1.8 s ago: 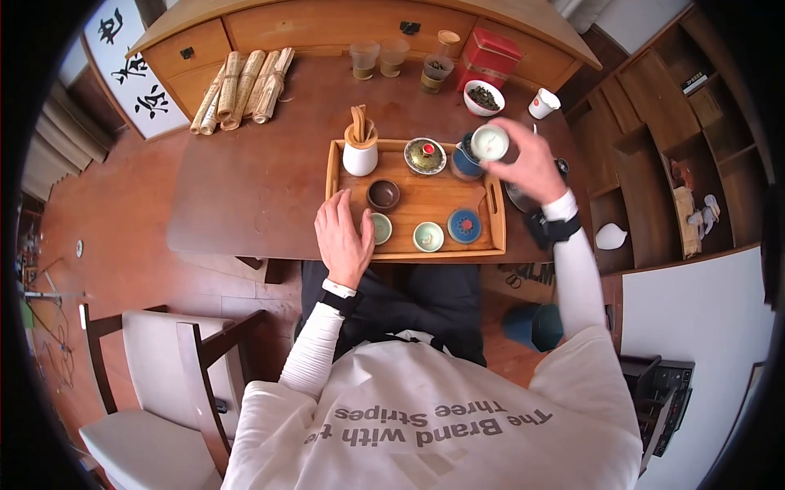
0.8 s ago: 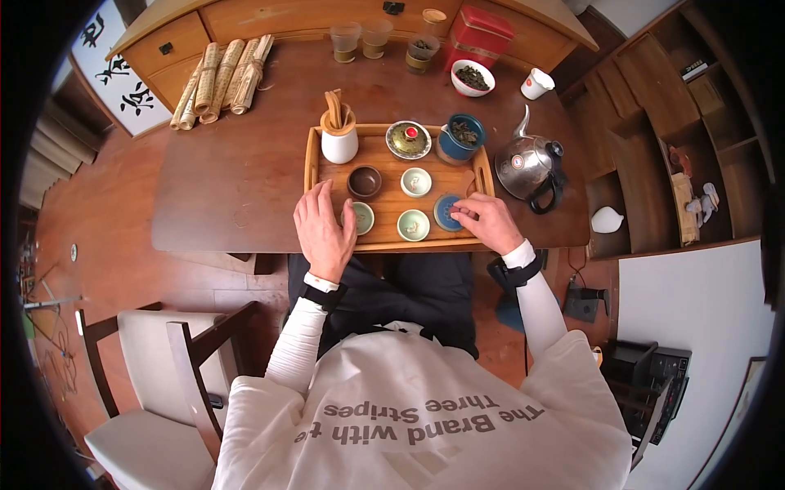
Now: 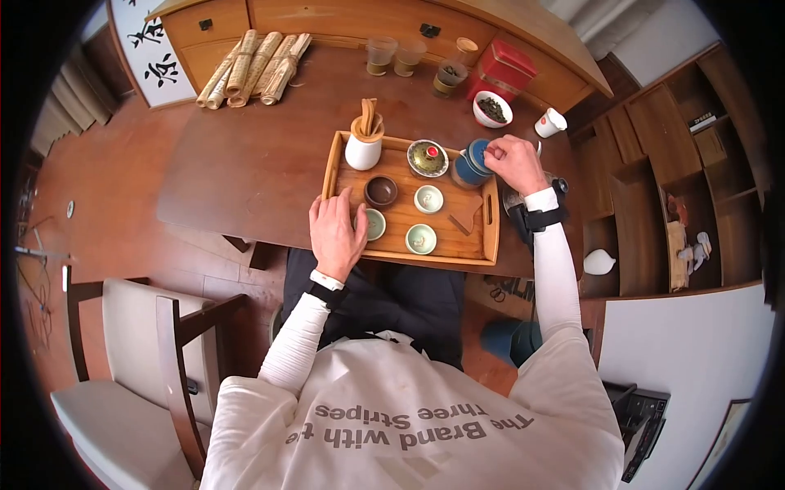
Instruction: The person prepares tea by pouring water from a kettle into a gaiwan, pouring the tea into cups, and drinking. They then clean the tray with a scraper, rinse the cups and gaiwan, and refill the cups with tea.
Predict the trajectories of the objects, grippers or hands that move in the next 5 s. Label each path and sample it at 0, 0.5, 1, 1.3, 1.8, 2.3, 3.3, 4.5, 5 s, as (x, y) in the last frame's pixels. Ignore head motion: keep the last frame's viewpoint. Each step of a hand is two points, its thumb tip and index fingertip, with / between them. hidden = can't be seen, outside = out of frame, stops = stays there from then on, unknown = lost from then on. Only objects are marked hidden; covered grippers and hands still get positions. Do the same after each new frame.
light green teacup: (373, 224) (373, 224) (373, 224) (374, 226) (395, 227) stops
dark brown teacup: (380, 191) (380, 191) (380, 191) (380, 191) (399, 191) stops
wooden scraper: (467, 214) (467, 214) (463, 221) (461, 218) (477, 222) (472, 218) (466, 224) (477, 228) (470, 222)
left hand: (360, 206)/(349, 188) (361, 207)/(354, 194) (374, 224)/(364, 196) (372, 222)/(355, 193) (392, 224)/(378, 190) (343, 214)/(332, 180) (323, 283)/(315, 266) (336, 202)/(328, 177) (360, 172)/(344, 131)
right hand: (488, 153)/(491, 148) (494, 181)/(496, 180) (478, 212)/(466, 199) (479, 221)/(472, 215) (489, 233)/(487, 223) (481, 216)/(481, 211) (477, 228)/(477, 219) (492, 231)/(487, 236) (485, 226)/(485, 223)

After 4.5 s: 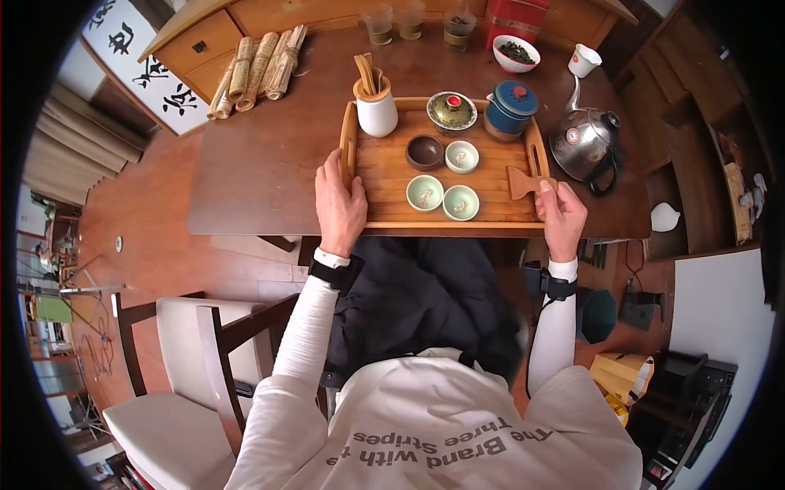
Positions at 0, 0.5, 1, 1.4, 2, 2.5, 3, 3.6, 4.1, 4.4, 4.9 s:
gaiwan lid with red knob: (451, 108) (451, 108) (451, 108) (451, 108) (457, 106) (446, 103) (445, 100) (438, 96) (438, 97) (436, 93) (434, 90)
steel kettle with black handle: (585, 145) (585, 145) (585, 145) (585, 145) (585, 145) (585, 145) (585, 145) (588, 147) (629, 116) (572, 128) (523, 120)
left hand: (355, 180)/(341, 154) (378, 142)/(350, 102) (394, 114)/(379, 93) (386, 110)/(370, 91) (466, 126)/(451, 85) (457, 109)/(442, 86) (448, 87)/(435, 88) (433, 81)/(432, 85) (434, 84)/(435, 84) (430, 76)/(433, 77) (428, 76)/(430, 74)
right hand: (543, 185)/(538, 192) (532, 179)/(533, 176) (531, 178)/(534, 181) (532, 179)/(534, 180) (531, 177)/(536, 184) (533, 178)/(535, 177) (557, 180)/(561, 173) (608, 163)/(607, 169) (686, 133)/(679, 143) (637, 103)/(624, 113) (532, 72)/(537, 85)

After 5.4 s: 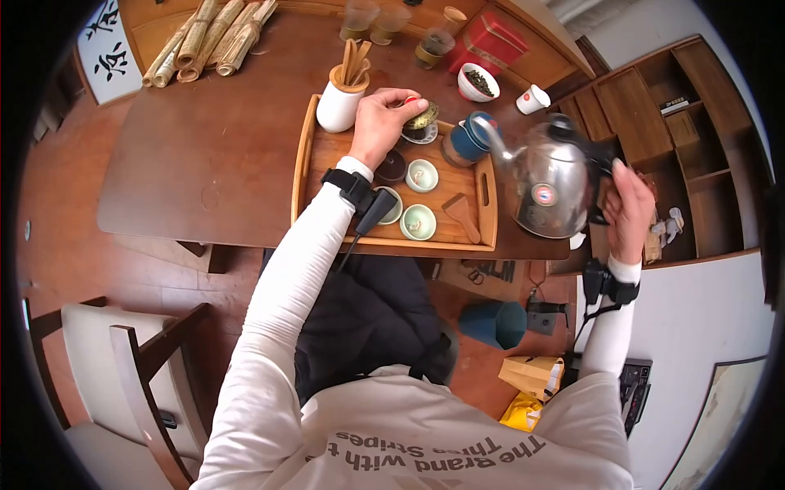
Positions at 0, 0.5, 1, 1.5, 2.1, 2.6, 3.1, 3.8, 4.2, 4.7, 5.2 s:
patterned gaiwan bowl: (421, 131) (421, 131) (421, 131) (424, 130) (417, 126) (417, 126) (437, 110) (445, 131) (439, 155) (451, 162) (457, 145)
gaiwan lid with red knob: (420, 114) (419, 124) (417, 121) (421, 122) (415, 120) (414, 117) (431, 91) (443, 123) (439, 147) (451, 167) (452, 158)
steel kettle with black handle: (553, 183) (547, 206) (535, 201) (528, 198) stops
left hand: (424, 103)/(417, 100) (430, 124)/(417, 113) (426, 127)/(418, 110) (431, 141)/(427, 107) (419, 148)/(416, 112) (423, 144)/(415, 113) (438, 109)/(429, 82) (434, 152)/(460, 125) (421, 175)/(457, 161) (441, 182)/(457, 182) (452, 187)/(463, 183)
right hand: (618, 164)/(608, 181) (584, 225)/(573, 222) (577, 225)/(562, 228) (588, 225)/(580, 224) (576, 224)/(570, 226) (571, 224)/(568, 226) stops

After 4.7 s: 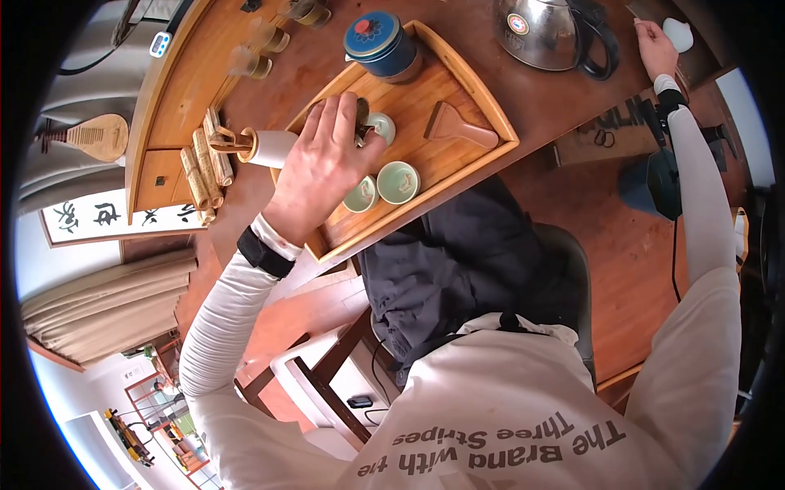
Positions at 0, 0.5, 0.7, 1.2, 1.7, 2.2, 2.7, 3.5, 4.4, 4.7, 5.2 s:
patterned gaiwan bowl: (348, 120) (321, 113) (330, 114) (306, 131) (294, 143) (334, 198) (333, 182) (350, 164) (335, 119) (270, 117) (313, 103)
gaiwan lid with red knob: (361, 118) (341, 120) (333, 121) (311, 124) (297, 136) (341, 194) (339, 176) hidden (343, 113) (269, 107) (307, 97)
left hand: (355, 148)/(365, 134) (363, 146)/(363, 135) (371, 148)/(376, 134) (314, 158)/(313, 146) (298, 167)/(301, 155) (338, 225)/(342, 213) (335, 211)/(339, 198) (385, 209)/(394, 196) (337, 146)/(344, 135) (292, 136)/(265, 102) (332, 102)/(300, 95)

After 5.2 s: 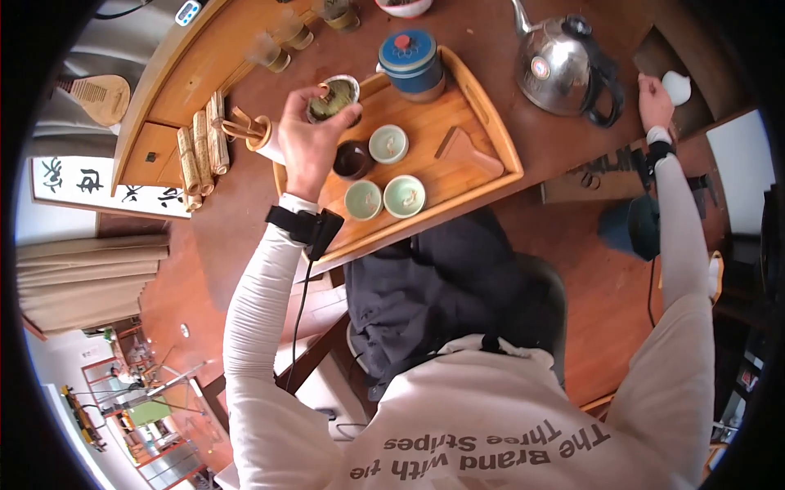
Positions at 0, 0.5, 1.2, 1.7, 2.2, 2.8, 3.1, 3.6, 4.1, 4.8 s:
light green teacup: (363, 200) (363, 200) (363, 200) (347, 200) (306, 203) (213, 209) (305, 211) (348, 212) hidden hidden
left hand: (356, 107)/(324, 93) (348, 108)/(331, 103) (363, 221)/(338, 192) (364, 219)/(340, 196) (326, 214)/(292, 194) (222, 217)/(219, 182) (328, 218)/(291, 199) (370, 227)/(339, 200) (405, 217)/(373, 185) (410, 199)/(383, 173)

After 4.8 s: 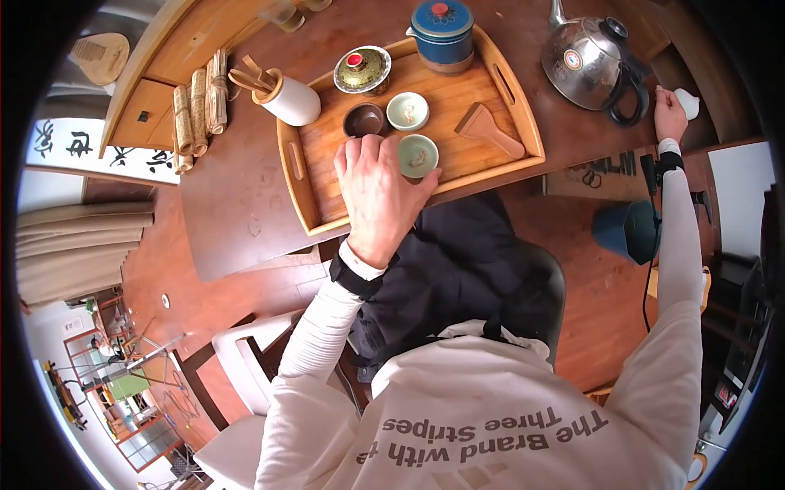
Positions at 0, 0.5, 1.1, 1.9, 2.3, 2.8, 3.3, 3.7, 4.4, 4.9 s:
small pale celadon teacup: (407, 111) (407, 111) (407, 111) (407, 111) (407, 111) (407, 111) (409, 105) (307, 126) (262, 130) (259, 116)
light green teacup: (416, 157) (341, 132) (255, 153) (421, 157) stops
left hand: (427, 171)/(403, 140) (370, 145)/(328, 116) (257, 172)/(260, 129) (435, 174)/(409, 139) (440, 160)/(406, 123) (424, 118)/(396, 98) (423, 118)/(389, 96) (322, 131)/(291, 116) (269, 150)/(269, 124) (262, 134)/(243, 89)

